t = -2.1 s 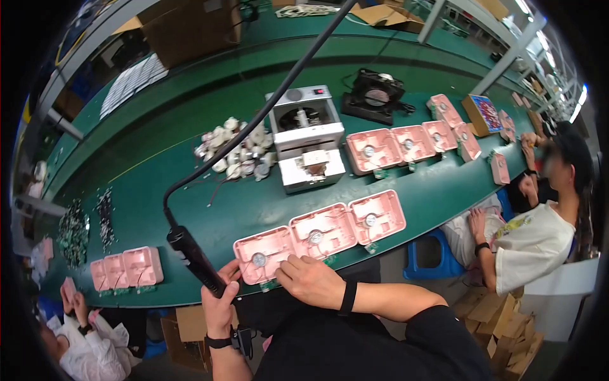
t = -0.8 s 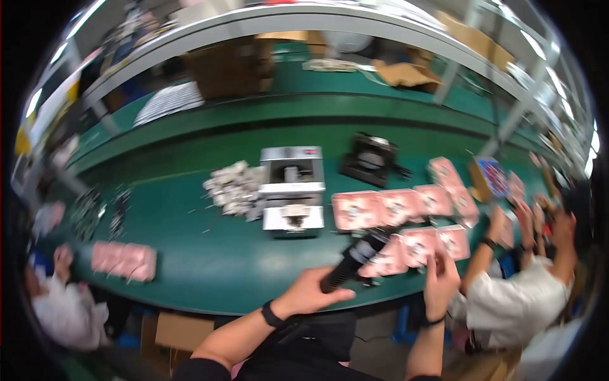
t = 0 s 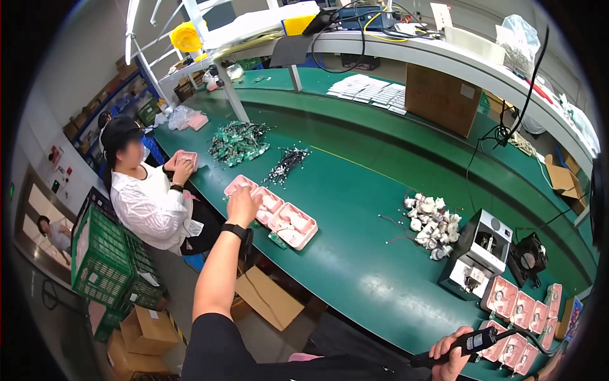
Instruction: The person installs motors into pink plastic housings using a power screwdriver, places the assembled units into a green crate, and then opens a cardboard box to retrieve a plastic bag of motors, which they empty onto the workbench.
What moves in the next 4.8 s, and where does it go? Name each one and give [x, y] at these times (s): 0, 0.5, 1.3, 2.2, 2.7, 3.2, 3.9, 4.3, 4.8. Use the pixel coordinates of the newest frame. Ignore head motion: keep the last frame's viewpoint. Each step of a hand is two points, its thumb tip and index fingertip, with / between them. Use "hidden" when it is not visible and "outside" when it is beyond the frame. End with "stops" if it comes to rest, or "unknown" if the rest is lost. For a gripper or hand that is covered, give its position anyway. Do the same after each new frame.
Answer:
black power screwdriver: [462, 347] [437, 338] [461, 346] [470, 364] [469, 368] [492, 356] [529, 330] [526, 271] [524, 297]
pink plastic housing: [293, 227] [314, 237] [441, 313] [448, 317] stops
pink plastic housing: [266, 205] [281, 215] [401, 294] [411, 299] stops
pink plastic housing: [240, 188] [254, 198] [363, 270] [365, 277] stops
small white and silver motor: hidden hidden hidden hidden hidden hidden [434, 235] [401, 209] [405, 238]
left hand: [258, 196]/[250, 189] [261, 215]/[261, 208] [378, 298]/[379, 285] [415, 210]/[419, 193] [402, 225]/[406, 215] [430, 259]/[442, 248] [434, 242]/[437, 233] [406, 205]/[411, 209] [406, 240]/[416, 230]
right hand: [460, 351]/[460, 333] [426, 332]/[432, 323] [448, 342]/[453, 337] [455, 363]/[463, 354] [453, 369]/[462, 360] unknown

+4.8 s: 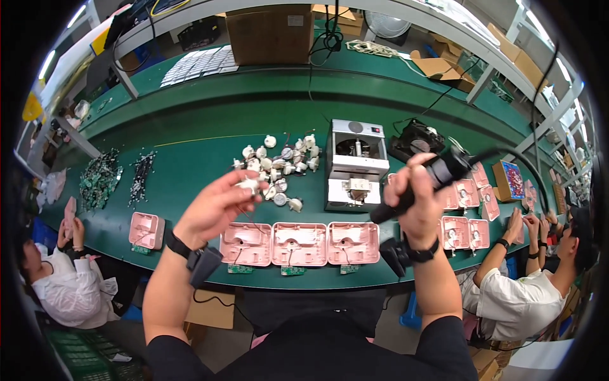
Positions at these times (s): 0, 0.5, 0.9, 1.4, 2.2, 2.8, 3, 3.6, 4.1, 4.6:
black power screwdriver: [423, 183] [376, 245] [397, 235] [390, 235] [449, 242] [435, 246] [414, 233] [394, 236] [413, 171] [399, 226]
small white and silver motor: [250, 188] [342, 245] [364, 249] [368, 253] [345, 247] stops
left hand: [249, 189]/[259, 174] [340, 259]/[336, 237] [355, 266]/[351, 256] [355, 263]/[360, 250] [342, 256]/[343, 242] [343, 251]/[346, 236] [342, 253]/[345, 237] [342, 253]/[344, 239] [344, 260]/[346, 230] [336, 266]/[338, 221]
right hand: [413, 167]/[410, 164] [356, 267]/[366, 233] [368, 254]/[377, 228] [367, 240]/[370, 229] [435, 243]/[438, 228] [425, 253]/[426, 226] [398, 238]/[405, 217] [364, 237]/[377, 221] [398, 156]/[404, 151] [386, 222]/[391, 206]

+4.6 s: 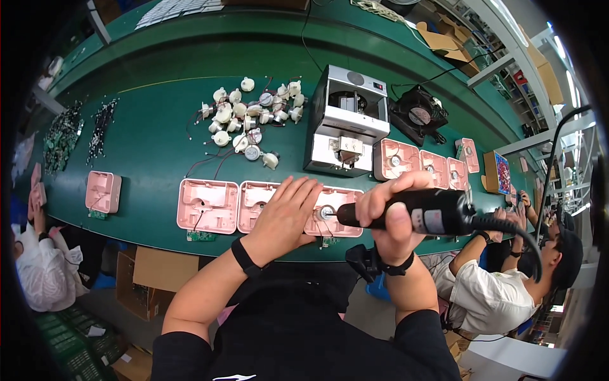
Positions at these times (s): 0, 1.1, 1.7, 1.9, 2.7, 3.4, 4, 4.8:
black power screwdriver: [407, 211] [421, 209] [422, 145] [441, 180] [409, 217] [417, 230] [321, 204] [356, 201]
small white and silver motor: [270, 160] [270, 160] [276, 154] [261, 168] [253, 223] [264, 213] [255, 209] [253, 209]
left hand: [312, 237]/[320, 186] [302, 223]/[307, 175] [275, 169]/[268, 157] [263, 168]/[259, 159] [260, 233]/[254, 186] [263, 223]/[271, 185] stops
right hand: [394, 205]/[399, 184] [410, 202]/[417, 180] [410, 125]/[415, 120] [431, 160]/[435, 151] [366, 227]/[382, 194] [359, 244]/[385, 204] [282, 210]/[300, 180] [324, 196]/[342, 172]

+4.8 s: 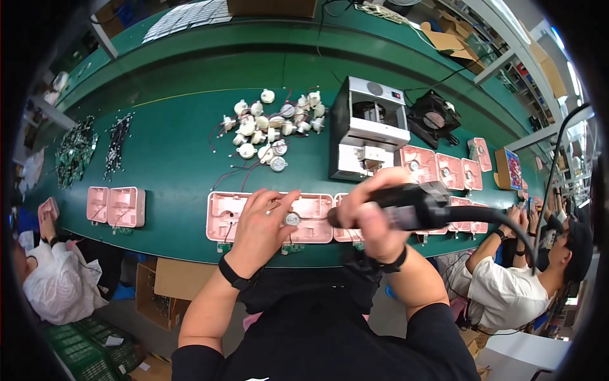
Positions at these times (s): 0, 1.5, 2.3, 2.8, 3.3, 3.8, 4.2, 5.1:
black power screwdriver: [392, 210] [335, 208] [449, 147] [461, 198] [470, 244] [473, 249] [468, 252] [437, 239]
pink plastic housing: [304, 217] [305, 225] [329, 223] stops
pink plastic housing: [229, 215] [229, 215] [239, 217] [256, 222] [269, 230] stops
small white and silver motor: [292, 219] hidden [336, 230] stops
small white and silver motor: [245, 150] [245, 150] [245, 150] [245, 150] [245, 150] [230, 157] [189, 164] [206, 194]
left hand: [294, 229]/[300, 193] [296, 244]/[303, 195] [213, 218]/[206, 209] [229, 224]/[226, 215] [239, 166]/[242, 152] [232, 166]/[234, 151] [195, 168]/[189, 159] [209, 191]/[211, 171]
right hand: [363, 205]/[379, 182] [302, 210]/[315, 187] [442, 128]/[444, 122] [469, 186]/[462, 174] [478, 250]/[471, 216] [478, 257]/[474, 223] [471, 261]/[466, 222] [396, 250]/[427, 225]

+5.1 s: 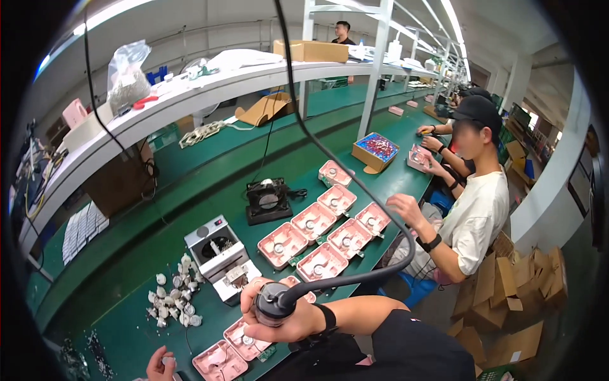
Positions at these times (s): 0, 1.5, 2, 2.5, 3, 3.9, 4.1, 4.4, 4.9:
black power screwdriver: [271, 305] [213, 359] [203, 346] [203, 354] [192, 350] [236, 260] [215, 310] [198, 340] [206, 337]
pink plastic housing: [220, 363] [220, 363] [216, 359] [213, 363] [217, 367] [227, 348] [226, 348] [228, 353] [231, 359]
small white and silver motor: [168, 361] [216, 360] [222, 355] hidden hidden [232, 350] [312, 261] stops
left hand: [168, 358]/[161, 345] [218, 366]/[202, 351] [219, 365]/[208, 355] [214, 364]/[206, 355] [213, 363]/[205, 353] [233, 358]/[211, 343] [234, 354]/[203, 340] [235, 352]/[205, 339] [232, 352]/[208, 340]
right hand: [249, 331]/[246, 308] [206, 374]/[201, 348] [196, 363]/[188, 346] [194, 369]/[187, 357] [189, 369]/[182, 356] [218, 258]/[220, 249] [201, 316]/[200, 299] [191, 357]/[181, 338] [199, 357]/[188, 343]

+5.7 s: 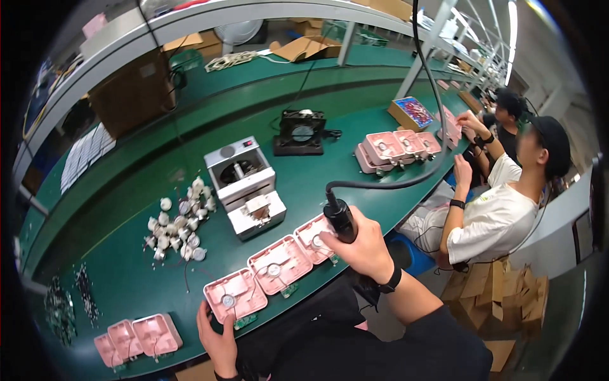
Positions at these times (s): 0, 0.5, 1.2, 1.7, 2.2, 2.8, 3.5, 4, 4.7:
black power screwdriver: [341, 224] [367, 228] [423, 189] [426, 228] [277, 294] [298, 267] [320, 244] [336, 229] [352, 239]
pink plastic housing: [317, 238] [330, 232] [402, 187] [406, 184] stops
pink plastic housing: [280, 265] [298, 252] [378, 194] stops
pink plastic housing: [235, 296] [251, 285] [343, 209] stops
pink plastic housing: [157, 334] [157, 334] [157, 334] [157, 334] [157, 334] [264, 282] [293, 268] [292, 263] [292, 263]
pink plastic housing: [125, 340] [125, 340] [125, 340] [125, 340] [125, 340] [212, 299] [243, 289] stops
pink plastic housing: [108, 350] [108, 350] [108, 350] [108, 350] [106, 346] [171, 321] [195, 311] stops
small white and silver motor: [199, 254] [199, 254] [199, 254] [199, 254] [199, 254] [199, 254] [199, 254] [199, 254] [168, 235]
left hand: [230, 317]/[204, 303] [241, 308]/[221, 294] [335, 232]/[320, 213] [202, 306]/[185, 297] [120, 346]/[116, 346] [198, 317]/[190, 315] [227, 308]/[217, 304] [192, 274]/[189, 261] [174, 242]/[170, 226]
right hand: [323, 242]/[335, 227] [354, 237]/[366, 228] [412, 189]/[420, 193] [420, 205]/[423, 198] [272, 315]/[265, 295] [289, 283]/[290, 261] [318, 253]/[319, 231] [326, 244]/[333, 226] [336, 251]/[342, 236]

